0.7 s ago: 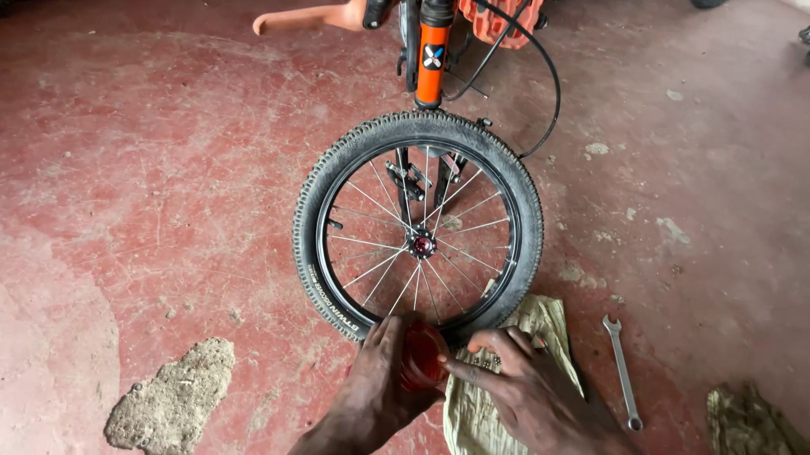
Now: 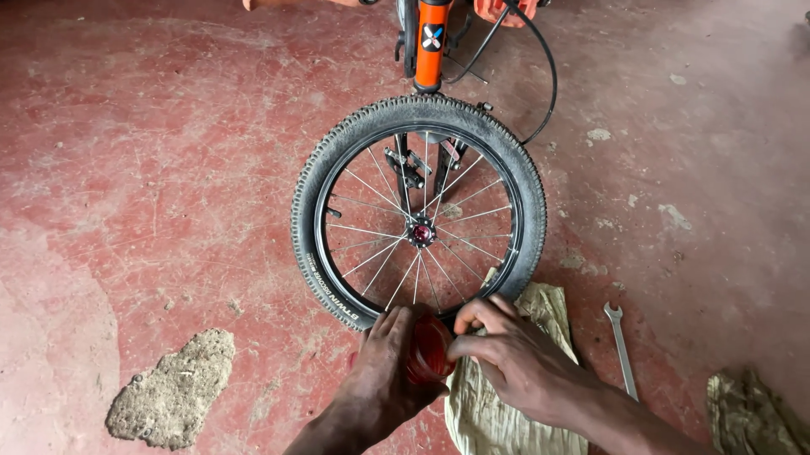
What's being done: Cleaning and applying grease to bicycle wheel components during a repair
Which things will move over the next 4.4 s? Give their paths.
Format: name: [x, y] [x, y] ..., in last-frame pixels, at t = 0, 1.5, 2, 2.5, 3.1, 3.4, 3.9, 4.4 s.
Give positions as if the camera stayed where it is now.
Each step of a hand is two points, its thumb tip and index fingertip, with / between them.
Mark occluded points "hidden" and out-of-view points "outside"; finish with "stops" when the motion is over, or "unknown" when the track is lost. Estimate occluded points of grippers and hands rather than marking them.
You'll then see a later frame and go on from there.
red grease tub: [428, 350] [432, 344] [432, 345] [433, 344] [428, 342] [403, 345] [362, 376] [357, 375]
small steel ball bearings: hidden [491, 350] [499, 351] [503, 348] [503, 345] [493, 328] [433, 245] [414, 239]
left hand: [441, 396]/[427, 315] [446, 391]/[420, 302] [446, 391]/[426, 308] [450, 390]/[420, 304] [446, 386]/[423, 307] [423, 384]/[397, 312] [376, 398]/[364, 341] [311, 285]/[295, 292]
right hand: [487, 358]/[460, 365] [494, 374]/[494, 351] [505, 351]/[496, 358] [518, 341]/[501, 349] [520, 339]/[501, 346] [516, 330]/[494, 331] [440, 266]/[431, 249] [405, 277]/[420, 239]

